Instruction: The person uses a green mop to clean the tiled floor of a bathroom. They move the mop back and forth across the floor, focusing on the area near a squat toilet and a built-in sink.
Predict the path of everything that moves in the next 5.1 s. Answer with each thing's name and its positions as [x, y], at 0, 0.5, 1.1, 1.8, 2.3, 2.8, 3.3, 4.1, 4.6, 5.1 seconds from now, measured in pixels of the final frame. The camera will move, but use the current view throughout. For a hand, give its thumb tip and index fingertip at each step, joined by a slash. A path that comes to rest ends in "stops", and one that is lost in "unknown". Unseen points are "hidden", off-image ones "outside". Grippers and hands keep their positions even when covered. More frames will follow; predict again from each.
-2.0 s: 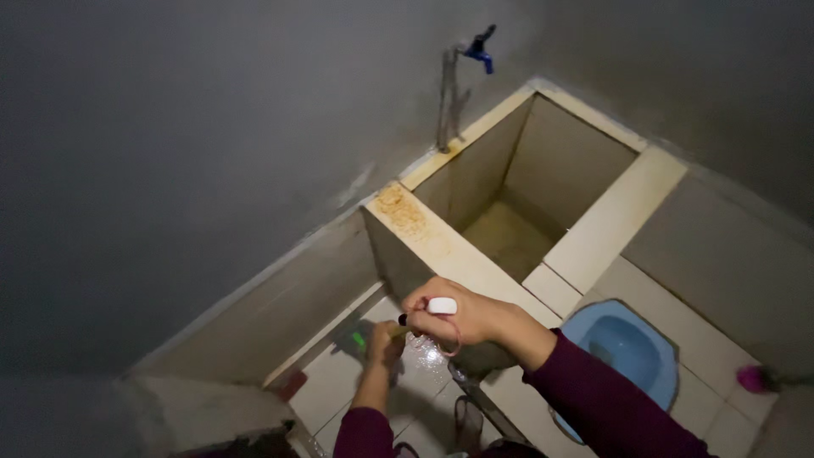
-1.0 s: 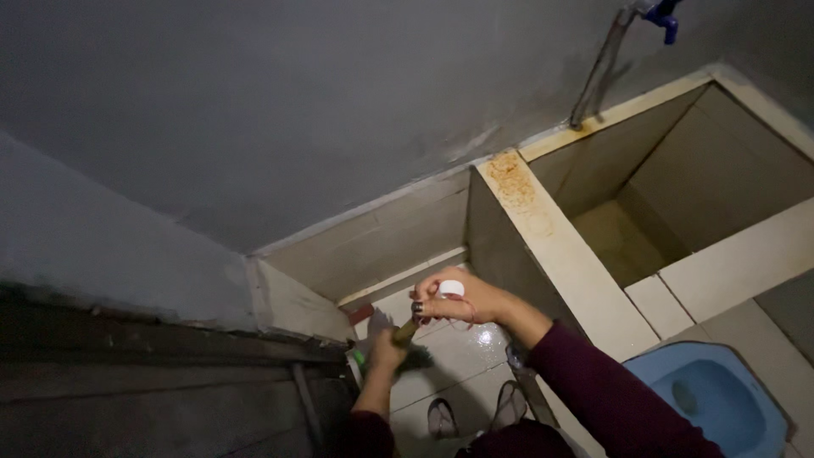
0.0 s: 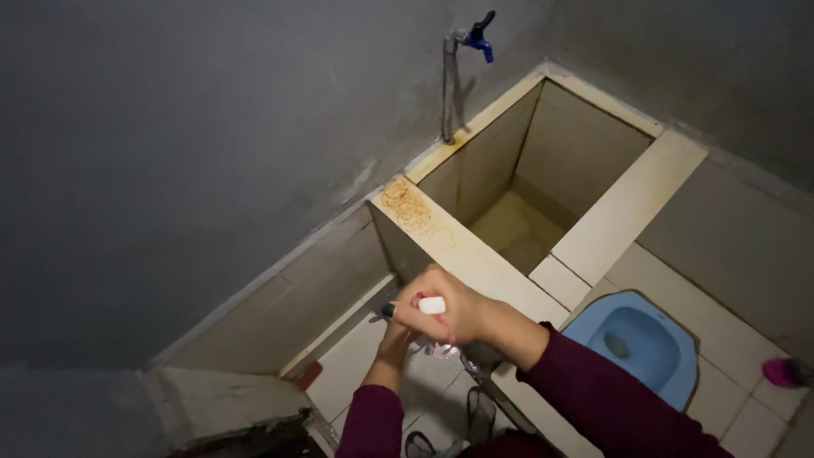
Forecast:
green mop with grey head: [404, 324] [346, 362] [339, 370] [402, 323] [332, 372] [353, 359] [405, 302] [342, 378] [399, 349] [423, 301]
left hand: [437, 299]/[438, 298] [361, 346]/[363, 343] [356, 357]/[353, 363] [428, 298]/[430, 299] [353, 369]/[350, 370] [367, 352]/[367, 360] [442, 291]/[446, 291] [360, 373]/[354, 375] [404, 348]/[406, 348] [435, 307]/[433, 304]
right hand: [398, 314]/[412, 329] [326, 357]/[338, 367] [320, 353]/[347, 365] [397, 313]/[405, 326] [323, 358]/[352, 365] [338, 350]/[365, 364] [384, 334]/[413, 340] [348, 358]/[372, 363] [428, 324]/[446, 338] [433, 300]/[460, 303]

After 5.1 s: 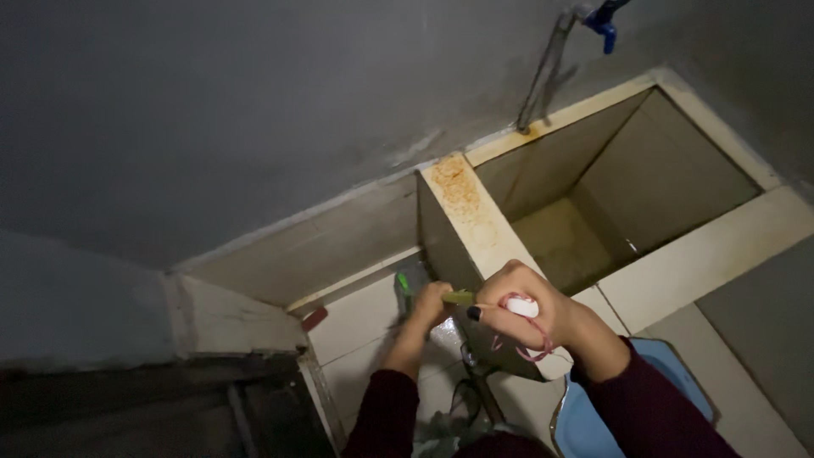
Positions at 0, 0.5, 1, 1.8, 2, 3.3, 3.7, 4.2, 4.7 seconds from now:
green mop with grey head: [452, 298] [368, 328] outside [346, 448] [317, 428] outside [310, 448] [330, 432] outside
left hand: [454, 301]/[452, 297] [376, 312]/[378, 312] [379, 430]/[374, 432] [365, 403]/[371, 414] [352, 366]/[354, 373] [378, 448]/[380, 454] [350, 385]/[343, 382] [362, 391]/[363, 394] outside
right hand: [485, 314]/[513, 325] [371, 316]/[390, 327] [309, 422]/[329, 436] outside outside outside outside [259, 438]/[285, 447] outside

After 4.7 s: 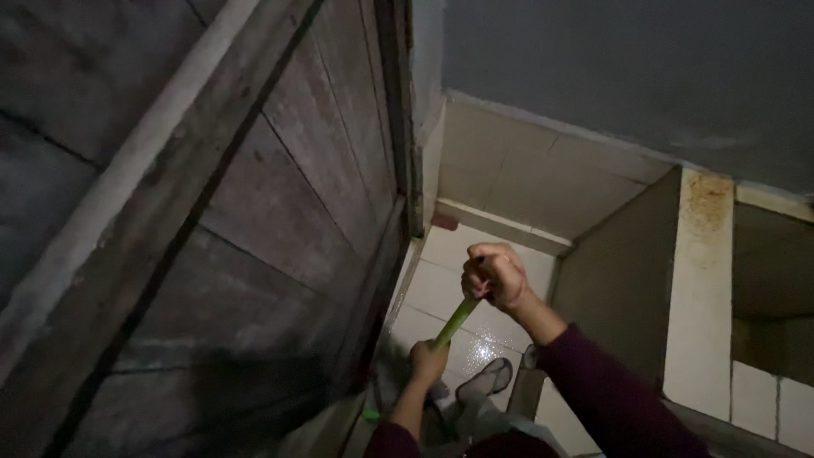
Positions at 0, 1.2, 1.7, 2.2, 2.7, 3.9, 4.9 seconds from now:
green mop with grey head: [444, 337] [480, 273] [444, 330] [483, 274] [484, 250] [499, 270] [482, 300]
left hand: [449, 336]/[444, 347] [478, 282]/[471, 281] [447, 335]/[447, 346] [476, 283]/[471, 289] [487, 259]/[482, 261] [489, 281]/[490, 284] [475, 307]/[473, 306]
right hand: [487, 254]/[489, 271] [526, 231]/[539, 234] [487, 270]/[491, 282] [528, 236]/[545, 237] [523, 228]/[540, 223] [544, 239]/[564, 241] [545, 265]/[559, 263]

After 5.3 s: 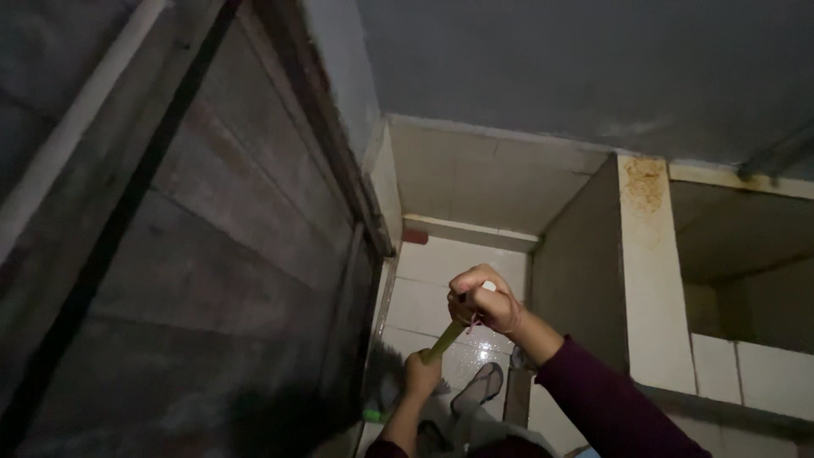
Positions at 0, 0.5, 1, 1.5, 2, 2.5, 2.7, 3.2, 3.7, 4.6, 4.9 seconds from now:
green mop with grey head: [436, 349] [457, 265] [460, 251] [443, 319] [444, 311] [448, 251] [452, 258] [428, 330] [440, 313] [453, 265] [434, 318]
left hand: [441, 349]/[437, 358] [462, 273]/[464, 277] [465, 260]/[460, 263] [450, 324]/[450, 332] [448, 311]/[446, 319] [457, 254]/[459, 259] [456, 263]/[454, 274] [438, 331]/[437, 339] [446, 314]/[443, 321] [455, 271]/[453, 275] [443, 319]/[441, 326]
right hand: [470, 297]/[484, 304] [480, 245]/[501, 244] [496, 218]/[508, 213] [473, 256]/[480, 271] [472, 258]/[487, 263] [464, 241]/[488, 236] [468, 228]/[485, 220] [455, 270]/[462, 283] [467, 264]/[483, 266] [480, 226]/[494, 221] [460, 266]/[475, 269]

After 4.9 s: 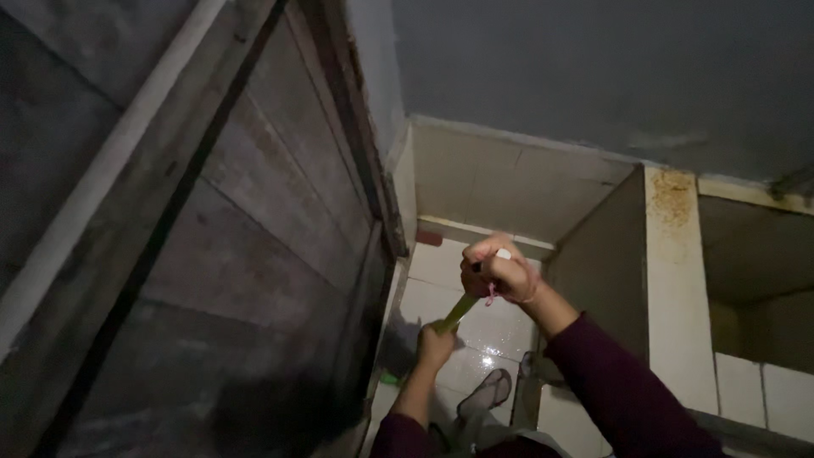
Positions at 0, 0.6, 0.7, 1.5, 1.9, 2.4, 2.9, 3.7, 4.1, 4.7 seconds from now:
green mop with grey head: [450, 321] [465, 301] [468, 290] [457, 297] [428, 355] [451, 298] [463, 256] [424, 365] [473, 300] [492, 248]
left hand: [456, 323]/[452, 330] [462, 308]/[458, 314] [465, 293]/[460, 301] [460, 304]/[458, 308] [434, 351]/[431, 357] [451, 298]/[449, 303] [471, 259]/[469, 259] [431, 362]/[428, 373] [476, 302]/[471, 308] [482, 266]/[481, 271]
right hand: [486, 270]/[500, 274] [503, 257]/[520, 261] [505, 254]/[523, 253] [490, 242]/[502, 250] [454, 299]/[467, 304] [475, 271]/[495, 271] [474, 203]/[484, 217] [449, 300]/[458, 306] [520, 259]/[525, 274] [540, 198]/[549, 211]

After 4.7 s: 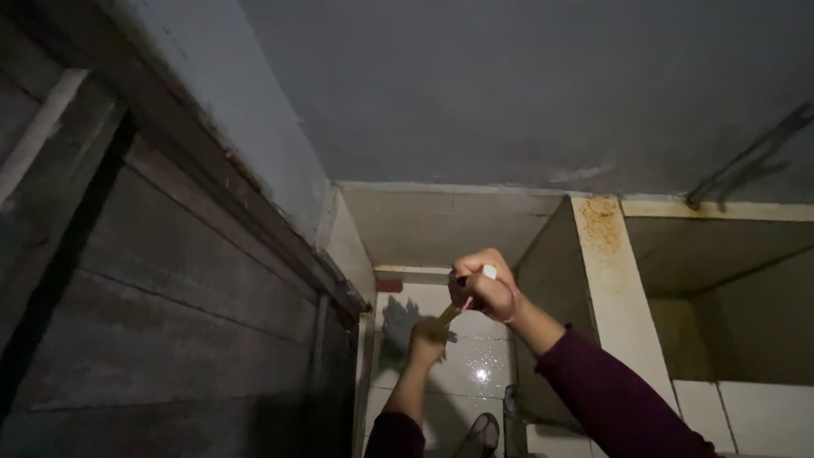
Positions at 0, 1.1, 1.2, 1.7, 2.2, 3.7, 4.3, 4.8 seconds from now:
green mop with grey head: [445, 318] [530, 320] [537, 333] [551, 416] outside outside [581, 429] [506, 435]
left hand: [446, 325]/[447, 331] [529, 321]/[522, 337] [539, 336]/[529, 349] [538, 415]/[539, 415] outside [519, 454]/outside [566, 413]/[554, 417] [493, 423]/[483, 424]
right hand: [471, 282]/[484, 292] [580, 330]/[596, 346] [585, 341]/[604, 359] [643, 453]/outside outside outside outside [611, 449]/outside

